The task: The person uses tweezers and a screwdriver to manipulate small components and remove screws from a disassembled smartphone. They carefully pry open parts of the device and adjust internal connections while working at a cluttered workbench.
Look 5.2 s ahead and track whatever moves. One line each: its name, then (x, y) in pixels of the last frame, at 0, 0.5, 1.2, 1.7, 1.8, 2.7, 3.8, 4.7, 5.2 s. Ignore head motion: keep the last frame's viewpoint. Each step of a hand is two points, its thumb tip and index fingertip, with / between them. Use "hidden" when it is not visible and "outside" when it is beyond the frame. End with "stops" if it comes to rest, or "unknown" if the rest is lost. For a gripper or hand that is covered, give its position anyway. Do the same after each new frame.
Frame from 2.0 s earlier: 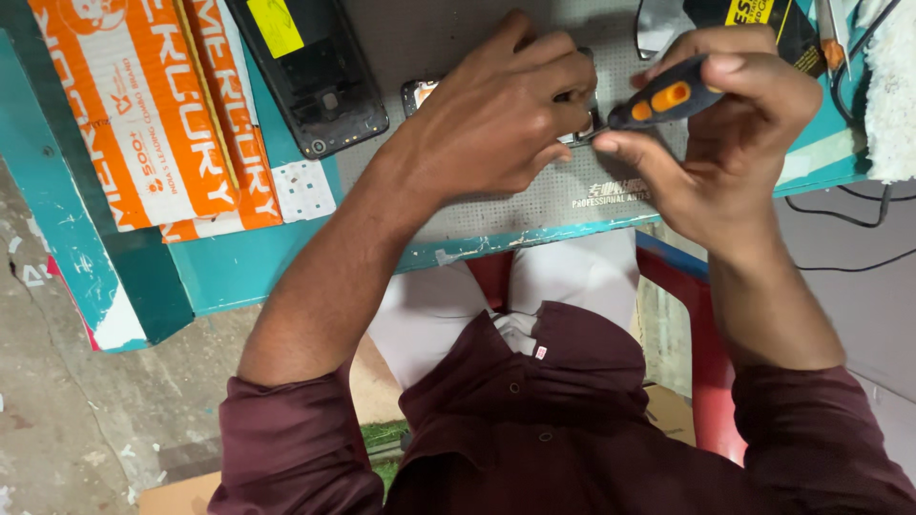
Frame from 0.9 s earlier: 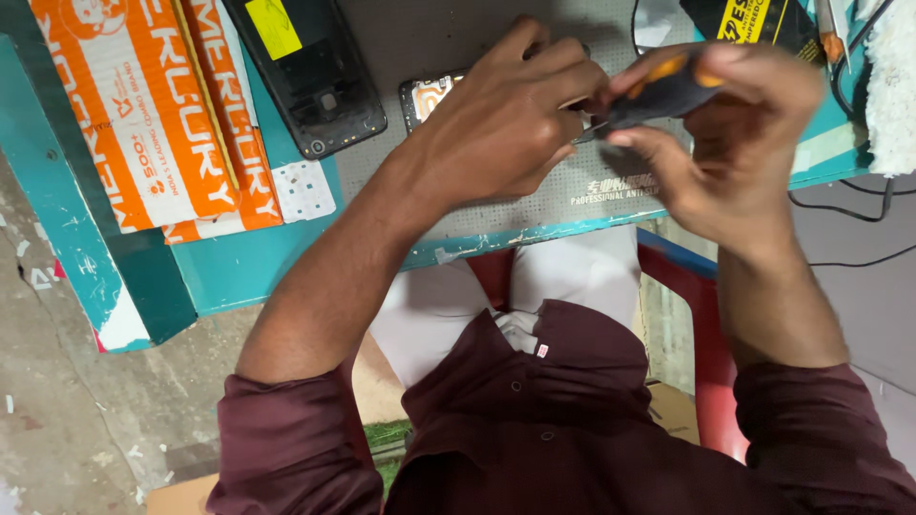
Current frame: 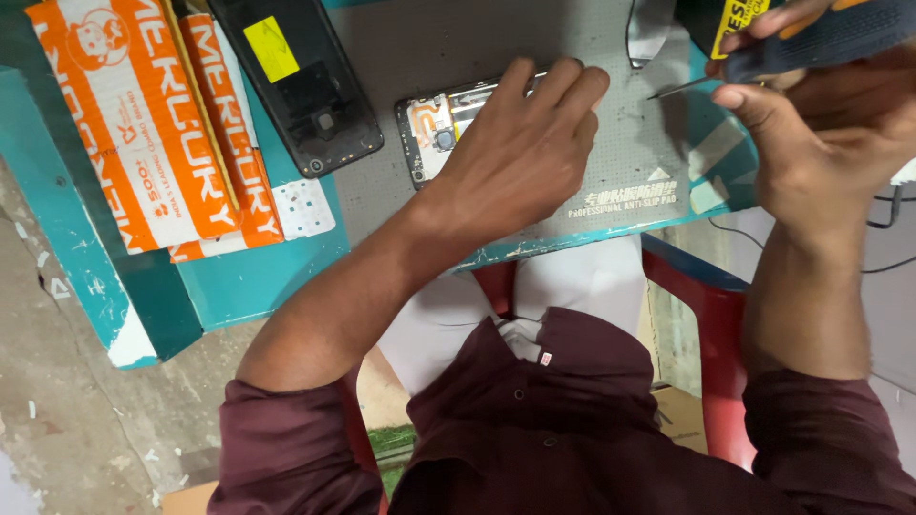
black and orange screwdriver: (787, 54) (796, 48) (739, 43) (712, 75) (710, 73) (721, 83) (739, 79) stops
opened smartphone with exposed battery: (494, 129) (498, 127) (499, 121) (499, 121) (499, 121) (499, 121) (519, 119) (437, 52) (438, 94)
small black speaker module: hidden hidden (577, 103) (577, 103) (577, 103) (577, 103) (596, 120) (576, 78) (591, 99)
left hand: (572, 140)/(553, 139) (564, 133)/(553, 120) (426, 20)/(407, 15) (426, 27)/(424, 20) (425, 26)/(422, 19) (459, 53)/(455, 36) (506, 168)/(540, 56) (539, 160)/outside (544, 243)/(497, 31)
right hand: (728, 91)/(772, 54) (747, 93)/(768, 68) (707, 85)/(775, 11) (685, 119)/(725, 12) (682, 115)/(727, 27) (685, 113)/(752, 29) (767, 272)/(790, 220) (600, 53)/(554, 86) (593, 161)/(617, 134)

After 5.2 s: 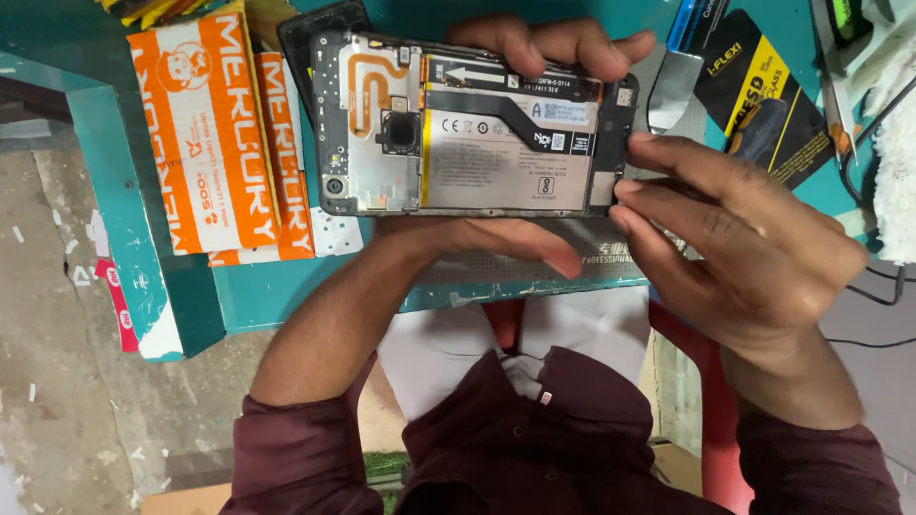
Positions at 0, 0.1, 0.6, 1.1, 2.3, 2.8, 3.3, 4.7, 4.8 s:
opened smartphone with exposed battery: (475, 129) (478, 129) (495, 156) (497, 180) (549, 133) (546, 119) (548, 127) (560, 142) (559, 139)
small black speaker module: (613, 146) (613, 147) (614, 159) (635, 167) (637, 189) (638, 192) (632, 202) (613, 228) (612, 226)
left hand: (560, 270)/(537, 83) (565, 272)/(539, 84) (586, 294)/(575, 105) (602, 299)/(574, 118) (506, 131)/(588, 95) (549, 133)/(607, 88) (555, 153)/(604, 95) (582, 155)/(612, 115) (578, 151)/(607, 118)
right hand: (611, 201)/(634, 179) (610, 197)/(633, 176) (602, 210)/(622, 187) (696, 191)/(718, 154) (654, 208)/(670, 189) (645, 208)/(665, 193) (622, 214)/(650, 198) (606, 244)/(609, 233) (601, 242)/(611, 231)

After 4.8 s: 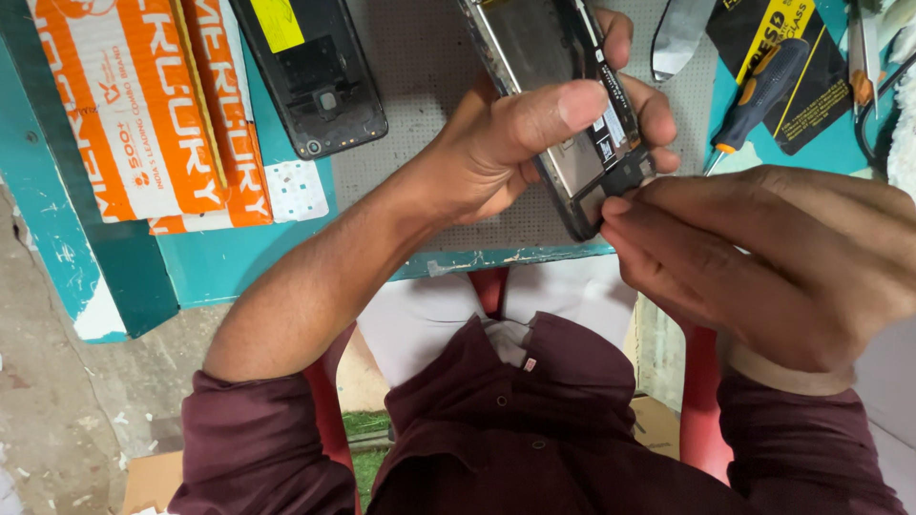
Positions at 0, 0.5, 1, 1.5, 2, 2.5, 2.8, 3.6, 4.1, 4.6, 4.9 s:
opened smartphone with exposed battery: (555, 86) (568, 102) (553, 62) (500, 10) outside (459, 7) (476, 29) (476, 48) stops
silver metal tweezers: (864, 50) (864, 50) (863, 40) (862, 34) (862, 30) (774, 145) (701, 242) (656, 237) (655, 171) (610, 243) (622, 235)
small black speaker module: (613, 192) (606, 175) (601, 161) (533, 109) (471, 61) (487, 90) (507, 100) (511, 108) (508, 113) (512, 108) (518, 107)
left hand: (581, 99)/(613, 60) (611, 117)/(636, 71) (533, 26)/(627, 8) outside outside outside/(521, 5) outside/(542, 19) outside/(530, 41) (387, 3)/(531, 50) outside/(516, 37) outside/(526, 45)
right hand: (603, 212)/(616, 200) (638, 152)/(655, 134) (570, 203)/(550, 188) (400, 238)/(346, 240) (856, 63)/(882, 55) (881, 125)/outside (609, 215)/(713, 205) (573, 184)/(639, 188) (570, 150)/(616, 149) (551, 194)/(612, 199) (563, 187)/(625, 192)

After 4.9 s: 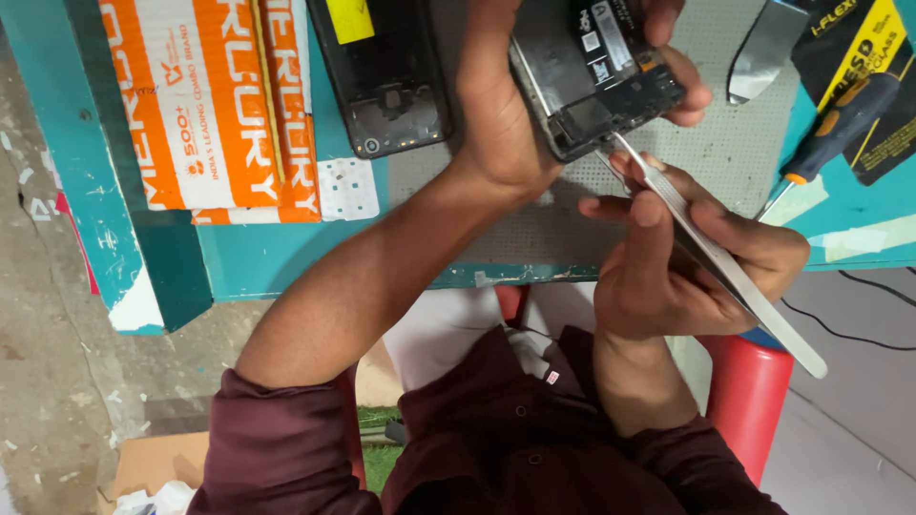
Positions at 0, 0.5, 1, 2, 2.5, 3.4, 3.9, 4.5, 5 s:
opened smartphone with exposed battery: (584, 40) (569, 24) (562, 16) outside outside (570, 5) (585, 15) outside outside
silver metal tweezers: (723, 257) (753, 230) (775, 0) outside stops
small black speaker module: (620, 107) (607, 87) (608, 93) (606, 94) (612, 123) (666, 104) (636, 139) (641, 119) (657, 104)
left hand: outside/(637, 39) outside/(617, 9) outside outside outside outside outside outside (686, 57)/(701, 7)
right hand: (659, 199)/(725, 209) (677, 180)/(733, 185) (739, 44)/(775, 30) (714, 133)/(764, 69) (629, 113)/(660, 84) (693, 113)/(718, 102) (635, 161)/(632, 148) (635, 144)/(740, 74) (644, 116)/(737, 68)

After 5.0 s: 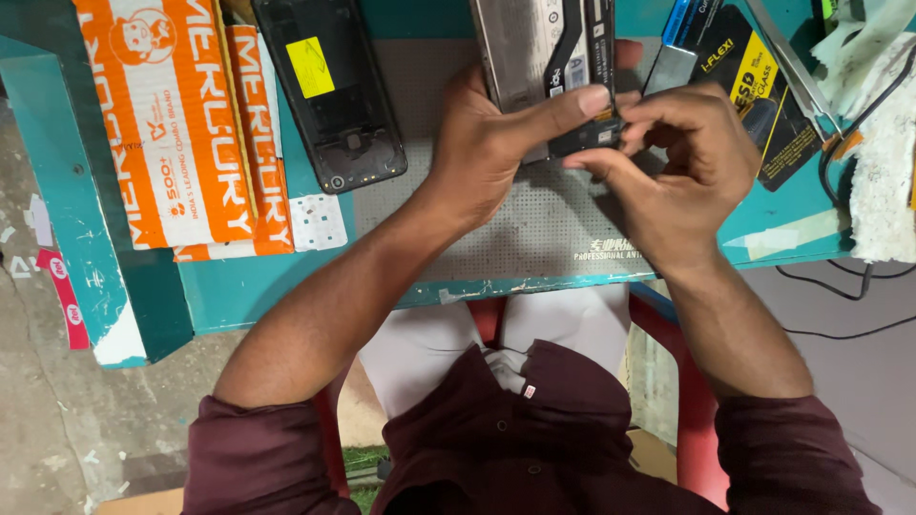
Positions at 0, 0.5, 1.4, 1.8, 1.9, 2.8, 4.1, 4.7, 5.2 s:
opened smartphone with exposed battery: (547, 40) (540, 48) (540, 60) (495, 47) (474, 37) outside outside outside outside
small black speaker module: (580, 139) (577, 139) (573, 172) (577, 173) (578, 146) outside outside stops
left hand: (589, 101)/(598, 64) (590, 104)/(595, 44) (589, 97)/(595, 42) (540, 61)/(542, 45) (524, 39)/(523, 33) (502, 20)/outside (517, 82)/outside (514, 75)/outside (497, 57)/outside
right hand: (571, 149)/(634, 108) (579, 147)/(630, 111) (612, 156)/(635, 153) (619, 148)/(644, 157) (630, 126)/(645, 129) outside (575, 62)/(617, 19) (602, 45)/(615, 39) (616, 27)/(615, 53)

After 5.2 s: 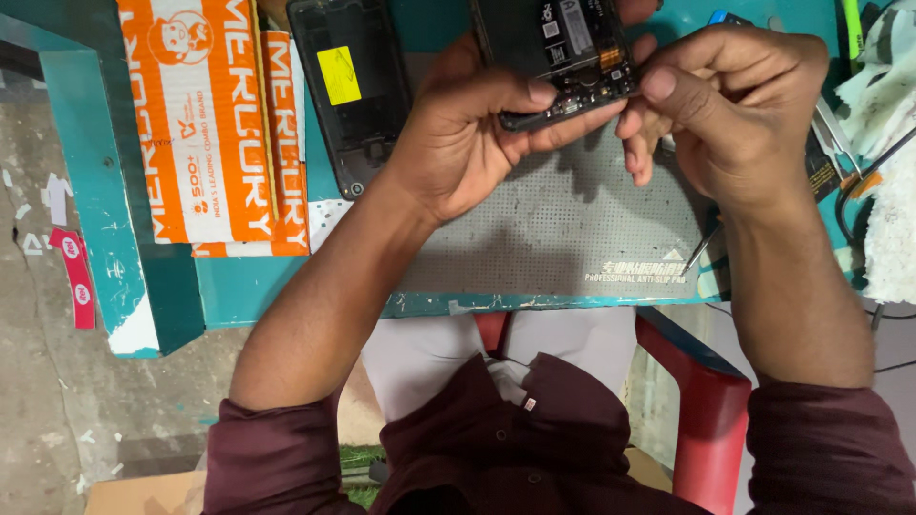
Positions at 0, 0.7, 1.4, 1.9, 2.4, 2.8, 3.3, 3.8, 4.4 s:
opened smartphone with exposed battery: (551, 26) (533, 29) (494, 5) (511, 15) (553, 40) (581, 65) (562, 50) (581, 52) (601, 72)
green-handled brush: (852, 26) hidden hidden (756, 102) (693, 161) (717, 162) (675, 196) (724, 250) (723, 231)
left hand: (542, 92)/(595, 30) (540, 87)/(567, 7) (544, 59)/(528, 10) (564, 62)/(563, 17) (609, 115)/(623, 39) (617, 147)/(635, 93) (609, 136)/(633, 66) (619, 161)/(621, 116) (618, 204)/(622, 153)
right hand: (655, 70)/(652, 94) outside/(750, 16) unknown

